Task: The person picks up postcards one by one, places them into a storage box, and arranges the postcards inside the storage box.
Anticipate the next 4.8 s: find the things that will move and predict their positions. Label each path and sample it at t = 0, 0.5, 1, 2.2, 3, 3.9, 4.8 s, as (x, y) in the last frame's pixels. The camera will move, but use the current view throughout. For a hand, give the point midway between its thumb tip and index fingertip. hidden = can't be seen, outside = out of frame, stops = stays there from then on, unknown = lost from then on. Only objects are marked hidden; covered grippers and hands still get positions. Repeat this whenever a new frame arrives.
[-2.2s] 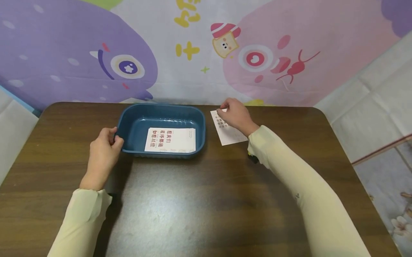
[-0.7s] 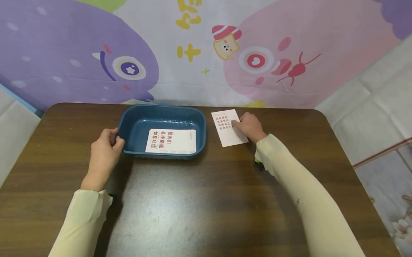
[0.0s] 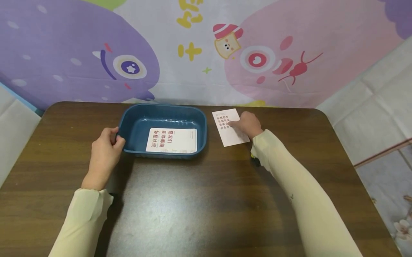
white postcard with four lines of red text: (230, 127) (233, 127) (237, 127) (236, 124) (226, 121) (216, 120) (209, 122)
right hand: (232, 125) (236, 121) (242, 118) (229, 110) (220, 107) (211, 107) (205, 109)

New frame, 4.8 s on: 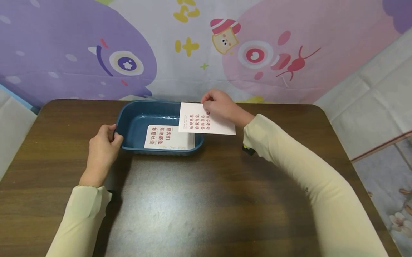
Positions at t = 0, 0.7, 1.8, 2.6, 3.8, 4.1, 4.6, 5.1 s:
white postcard with four lines of red text: (207, 119) (202, 120) (195, 120) (190, 121) (183, 120) (180, 120) (176, 121) (174, 123)
right hand: (202, 106) (198, 107) (191, 107) (186, 108) (179, 107) (176, 107) (172, 108) (171, 110)

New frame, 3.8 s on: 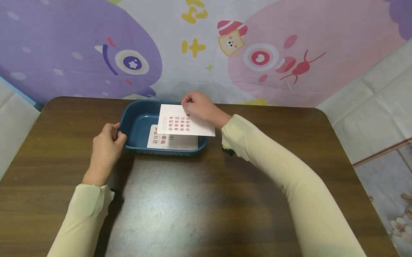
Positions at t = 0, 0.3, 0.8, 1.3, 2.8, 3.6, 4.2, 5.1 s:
white postcard with four lines of red text: (187, 121) (184, 121) (180, 122) (178, 124) (173, 133) (173, 136) stops
right hand: (183, 107) (180, 107) (176, 108) (175, 110) (171, 119) (171, 124) stops

